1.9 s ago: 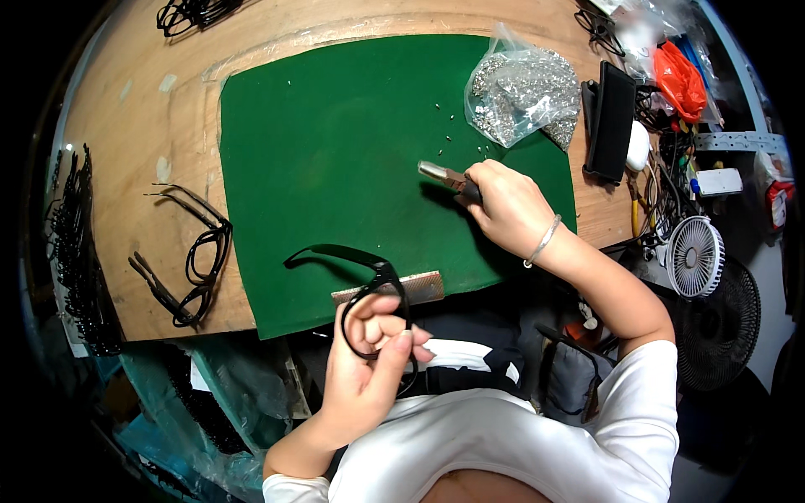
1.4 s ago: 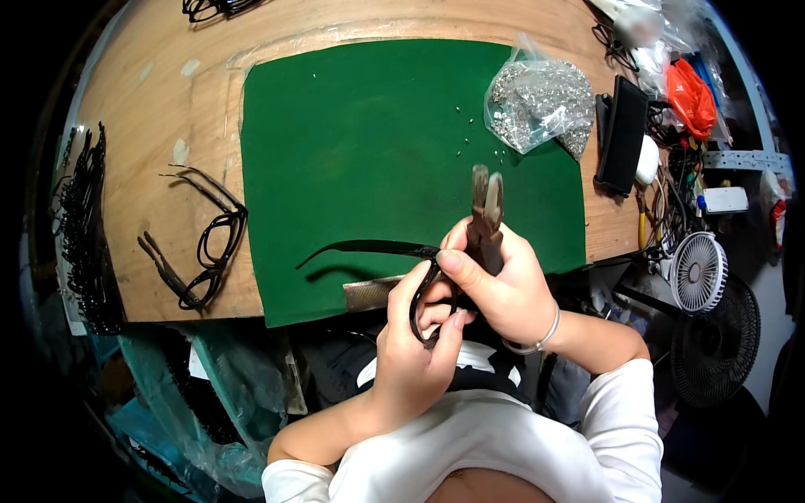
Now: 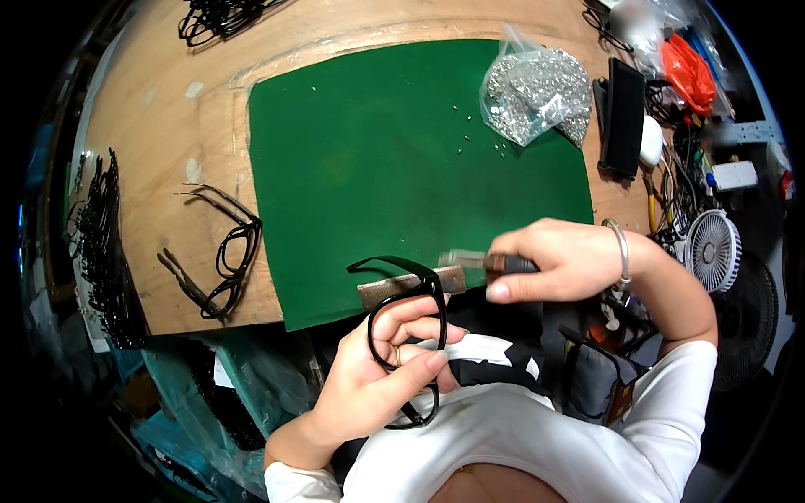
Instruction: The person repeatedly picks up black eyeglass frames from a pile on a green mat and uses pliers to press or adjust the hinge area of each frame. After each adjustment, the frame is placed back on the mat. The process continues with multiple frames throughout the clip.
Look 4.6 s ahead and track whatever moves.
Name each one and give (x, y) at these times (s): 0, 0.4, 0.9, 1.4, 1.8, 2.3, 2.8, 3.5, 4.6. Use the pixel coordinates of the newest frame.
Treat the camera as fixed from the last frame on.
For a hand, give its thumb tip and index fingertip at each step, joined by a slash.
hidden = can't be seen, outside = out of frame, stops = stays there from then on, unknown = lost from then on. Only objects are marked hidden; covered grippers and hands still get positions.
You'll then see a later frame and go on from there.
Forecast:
metal pliers with dark handles: (493, 263) (479, 216) (467, 222) (472, 252) (446, 234) (489, 185) (480, 143) (491, 223) (497, 244)
black eyeglass frame: (409, 333) (276, 226) (220, 263) stops
black eyeglass frame: hidden hidden hidden hidden hidden hidden hidden (289, 326) (374, 221)
tangled pile of black eyeglass frames: (224, 18) (224, 18) (224, 18) outside (241, 10) (280, 46) (266, 47) (279, 83) (279, 83)
left hand: (435, 356)/(436, 294) (294, 251)/(282, 220) (242, 230)/(209, 170) (261, 13)/outside (274, 66)/(256, 25) (328, 151)/(315, 112) (309, 85)/(297, 84) (348, 360)/(256, 239) (457, 303)/(363, 242)
right hand: (490, 296)/(496, 273) (471, 244)/(480, 230) (462, 239)/(476, 227) (477, 251)/(472, 236) (461, 243)/(458, 222) (487, 200)/(487, 185) (503, 155)/(507, 139) (510, 236)/(507, 195) (455, 285)/(460, 276)

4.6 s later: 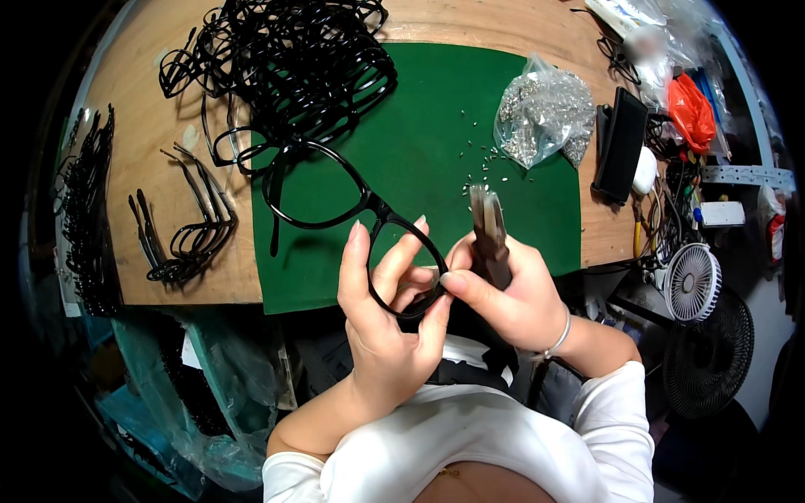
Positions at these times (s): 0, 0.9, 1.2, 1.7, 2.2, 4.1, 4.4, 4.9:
metal pliers with dark handles: (491, 244) (474, 333) (457, 326) (472, 246) (478, 202) (479, 231) (482, 232) (473, 233)
black eyeglass frame: (374, 207) (392, 220) (396, 224) (390, 209) (395, 277) (414, 334) (422, 330) (415, 334)
left hand: (444, 298)/(363, 225) (427, 346)/(355, 229) (427, 340)/(360, 228) (424, 316)/(364, 216) (422, 352)/(374, 262) (441, 365)/(435, 285) stops
right hand: (447, 279)/(451, 271) (468, 363)/(474, 346) (456, 354)/(479, 333) (472, 270)/(473, 236) (486, 224)/(489, 212) (459, 277)/(452, 289) (445, 275)/(450, 281) (446, 278)/(448, 284)

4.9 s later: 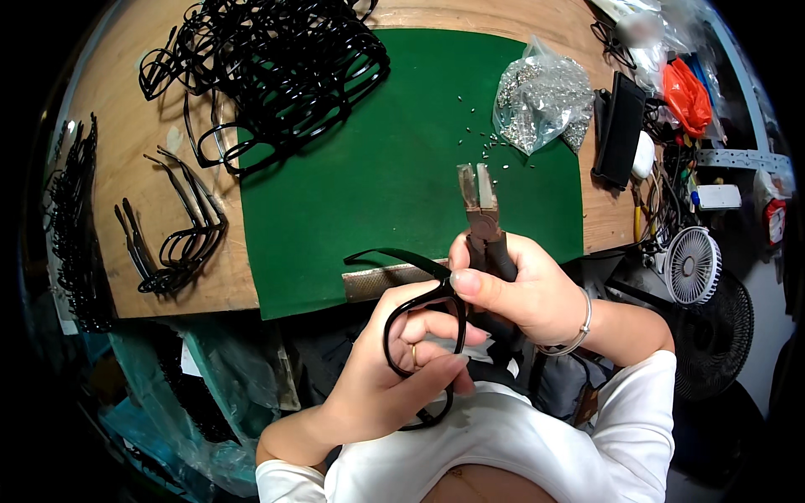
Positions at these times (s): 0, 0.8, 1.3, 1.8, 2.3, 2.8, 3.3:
metal pliers with dark handles: (484, 225) (481, 305) (456, 232) (464, 221) (469, 214) (458, 208) (469, 216)
black eyeglass frame: (425, 333) (415, 349) (407, 335) (216, 219) (158, 331) (137, 259) (137, 259)
left hand: (453, 359)/(442, 278) (441, 372)/(443, 307) (438, 357)/(438, 282) (218, 236)/(213, 210) (109, 352)/(117, 329) (169, 257)/(142, 226) (236, 204)/(221, 168)
right hand: (458, 275)/(459, 280) (472, 329)/(492, 305) (452, 259)/(458, 237) (457, 247)/(464, 235) (459, 242)/(465, 231) (450, 238)/(458, 226) (457, 244)/(461, 228)

